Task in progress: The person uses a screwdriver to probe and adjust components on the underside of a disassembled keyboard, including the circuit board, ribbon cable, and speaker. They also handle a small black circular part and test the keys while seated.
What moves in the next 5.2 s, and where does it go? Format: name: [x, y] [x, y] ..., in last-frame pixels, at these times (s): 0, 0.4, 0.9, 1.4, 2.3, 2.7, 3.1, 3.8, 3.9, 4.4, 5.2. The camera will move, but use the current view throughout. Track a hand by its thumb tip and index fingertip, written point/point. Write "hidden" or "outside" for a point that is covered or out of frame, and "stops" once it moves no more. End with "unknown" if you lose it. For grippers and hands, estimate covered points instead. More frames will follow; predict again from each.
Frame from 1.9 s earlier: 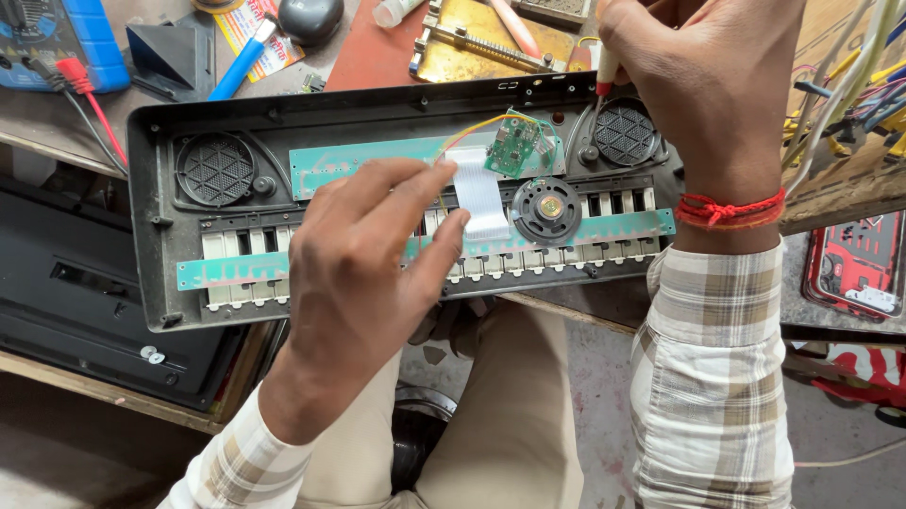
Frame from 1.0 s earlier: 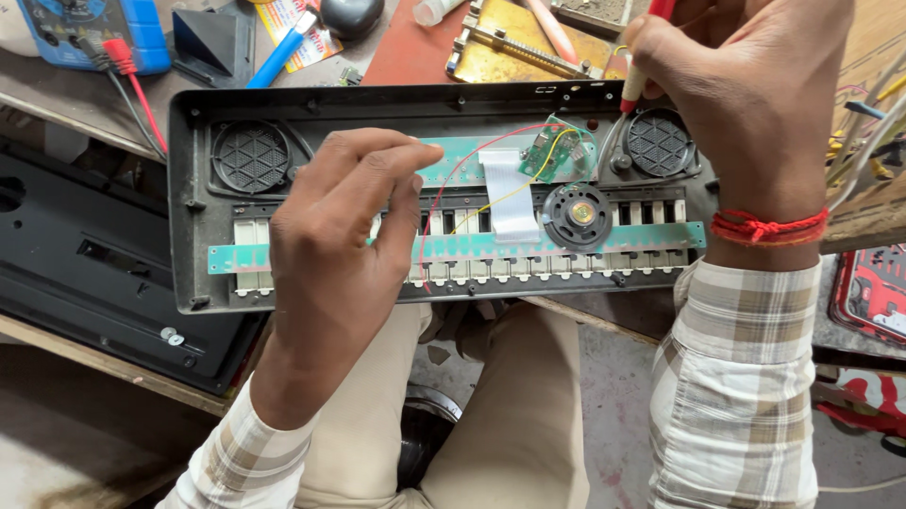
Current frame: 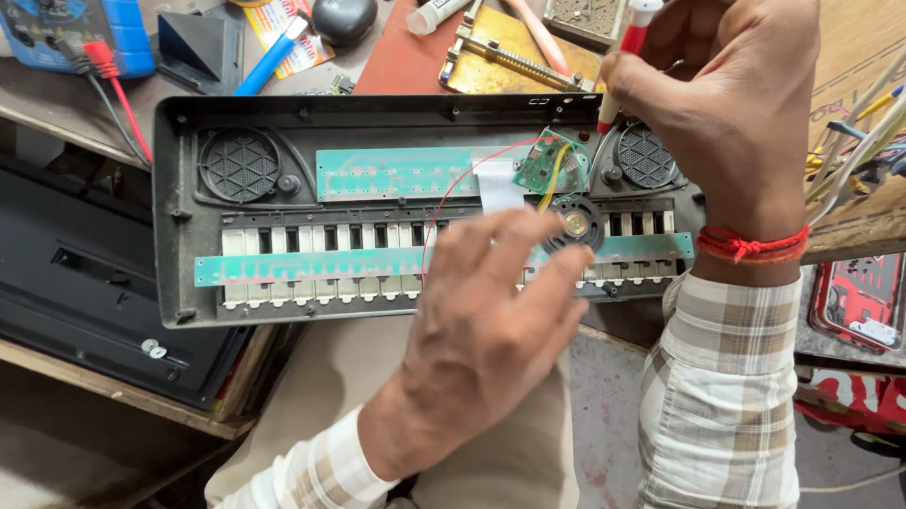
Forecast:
red and white screwdriver: [617, 88] [610, 97] [606, 95] [611, 124] [630, 142] [628, 149] [633, 148] [631, 151] [635, 149] [611, 145] [628, 149]
thin yellow wire: [552, 184] [538, 216] stops
left hand: [574, 302]/[585, 247] [557, 313]/[572, 280] [557, 315]/[571, 286] [557, 320]/[569, 299] [542, 319]/[547, 310] [543, 319]/[546, 311] stops
right hand: [613, 57]/[639, 71] [604, 71]/[617, 33] [595, 74]/[613, 31] [599, 125]/[640, 74] [621, 121]/[679, 109] [626, 125]/[676, 114] [619, 121]/[686, 111] [617, 140]/[690, 117] [596, 136]/[691, 107] [604, 136]/[644, 100] [608, 141]/[677, 103]

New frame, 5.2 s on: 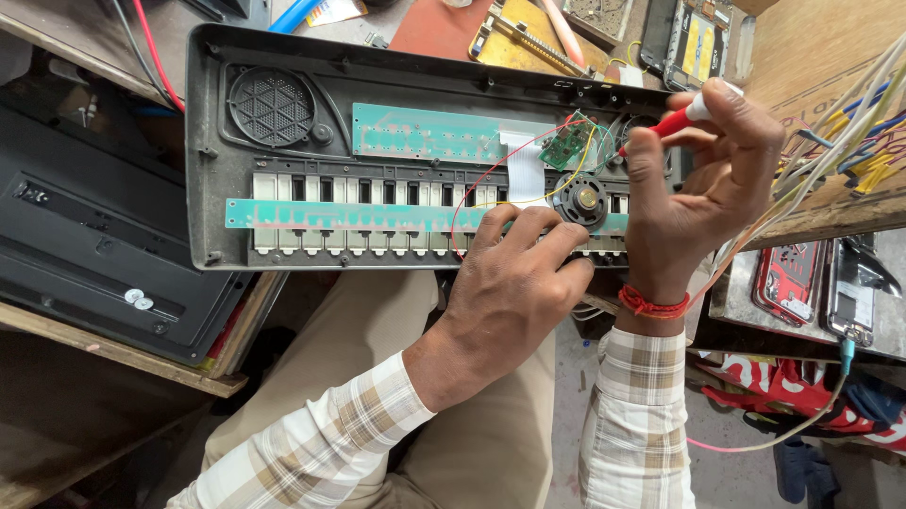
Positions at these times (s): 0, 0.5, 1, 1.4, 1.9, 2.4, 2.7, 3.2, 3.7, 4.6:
right hand: [639, 124]/[709, 95] [638, 131]/[710, 98] [636, 131]/[710, 91] [641, 130]/[709, 100] [639, 131]/[711, 95] [641, 134]/[709, 94] [638, 135]/[714, 89] [647, 132]/[716, 92] [647, 130]/[715, 96] [647, 142]/[728, 109]

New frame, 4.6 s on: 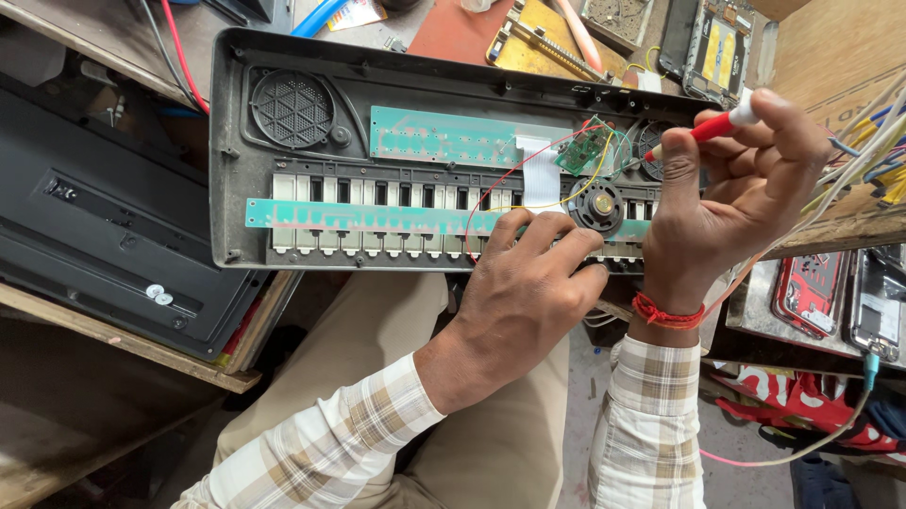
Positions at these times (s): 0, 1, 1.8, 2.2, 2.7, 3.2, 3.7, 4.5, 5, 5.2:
red and white screwdriver: [692, 136] [691, 137] [696, 139] [701, 139] [768, 148] [675, 163] [661, 166] [691, 277] [627, 194] [562, 92]
left hand: [582, 285]/[585, 278] [583, 286]/[586, 279] [582, 283]/[585, 278] [584, 284]/[586, 277] [580, 283]/[585, 278] [580, 282]/[579, 277] [582, 283]/[581, 278] [594, 326]/[593, 261] [309, 151]/[329, 146] [107, 132]/[156, 135]
right hand: [665, 148]/[750, 115] [675, 134]/[747, 123] [673, 140]/[754, 123] [686, 156]/[764, 124] [740, 143]/[799, 134] [628, 159]/[660, 135] [623, 161]/[650, 136] [620, 243]/[668, 223] [659, 204]/[609, 162] [543, 80]/[527, 65]

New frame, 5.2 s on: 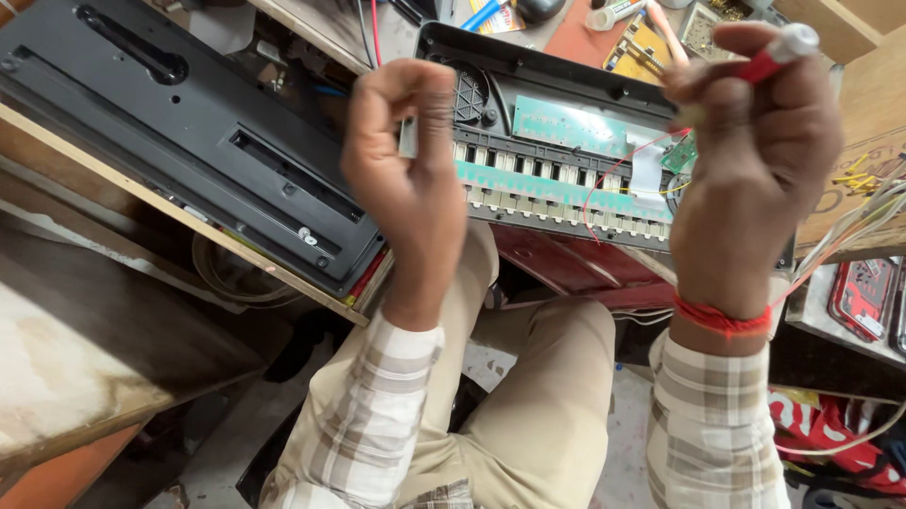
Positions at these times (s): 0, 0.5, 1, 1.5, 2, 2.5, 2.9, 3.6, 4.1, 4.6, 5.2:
red and white screwdriver: [745, 76] [568, 65] [567, 73] [565, 75] [560, 77] [550, 72] stops
left hand: [448, 73]/[452, 82] [394, 64]/[397, 66] [396, 63]/[399, 73] [441, 72]/[438, 76] [449, 76]/[440, 79] [451, 78]/[442, 81] stops
right hand: [732, 68]/[720, 58] [568, 52]/[616, 27] [572, 70]/[610, 41] [565, 66]/[605, 45] [551, 73]/[601, 56] [532, 77]/[586, 49] [536, 84]/[583, 53] [528, 88]/[588, 45] [526, 82]/[583, 50] [529, 82]/[591, 42] [535, 71]/[585, 47]

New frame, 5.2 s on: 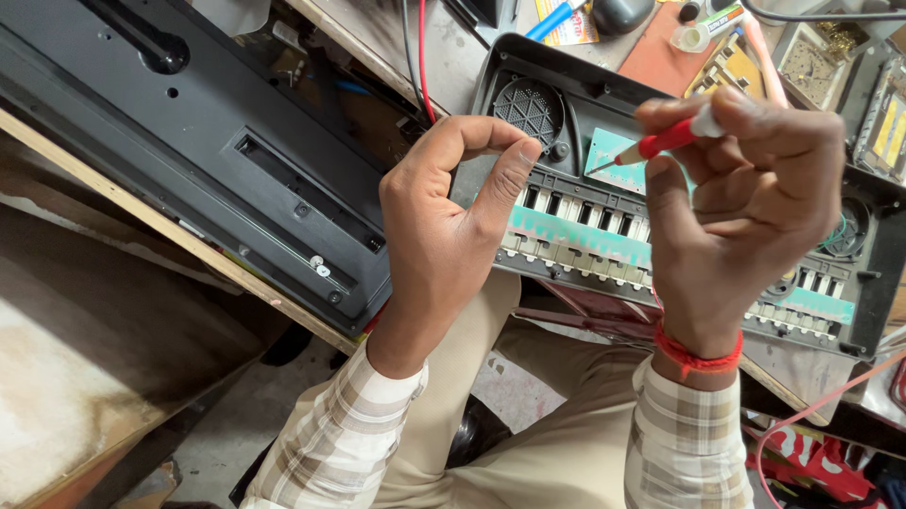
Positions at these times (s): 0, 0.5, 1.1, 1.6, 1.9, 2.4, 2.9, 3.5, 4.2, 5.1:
red and white screwdriver: [654, 144] [658, 135] [656, 139] [658, 138] [654, 139] [660, 138] [678, 144] [797, 161] [765, 160] [739, 143]
left hand: [535, 144]/[517, 142] [534, 146]/[516, 143] [535, 147]/[517, 145] [537, 147]/[517, 146] [536, 148]/[518, 145] [553, 147]/[530, 147] [578, 167]/[589, 169] [611, 186]/[591, 180] [703, 306]/[673, 298] [379, 247]/[376, 235]
right hand: [638, 139]/[720, 124] [631, 143]/[732, 115] [642, 137]/[720, 111] [629, 139]/[727, 115] [636, 141]/[718, 121] [640, 142]/[717, 107] [675, 141]/[742, 105] [778, 148]/[902, 142] [743, 148]/[852, 131] [732, 167]/[773, 134]

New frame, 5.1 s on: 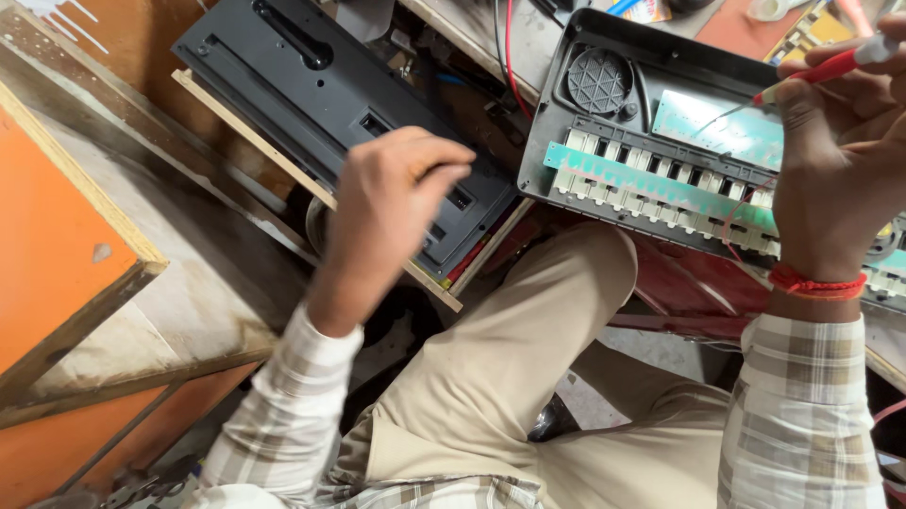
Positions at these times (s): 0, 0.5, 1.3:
left hand: [462, 167]/[461, 157] [405, 210]/[408, 195] [445, 163]/[434, 138]
right hand: [795, 105]/[833, 65] [794, 106]/[802, 85] [800, 95]/[882, 55]

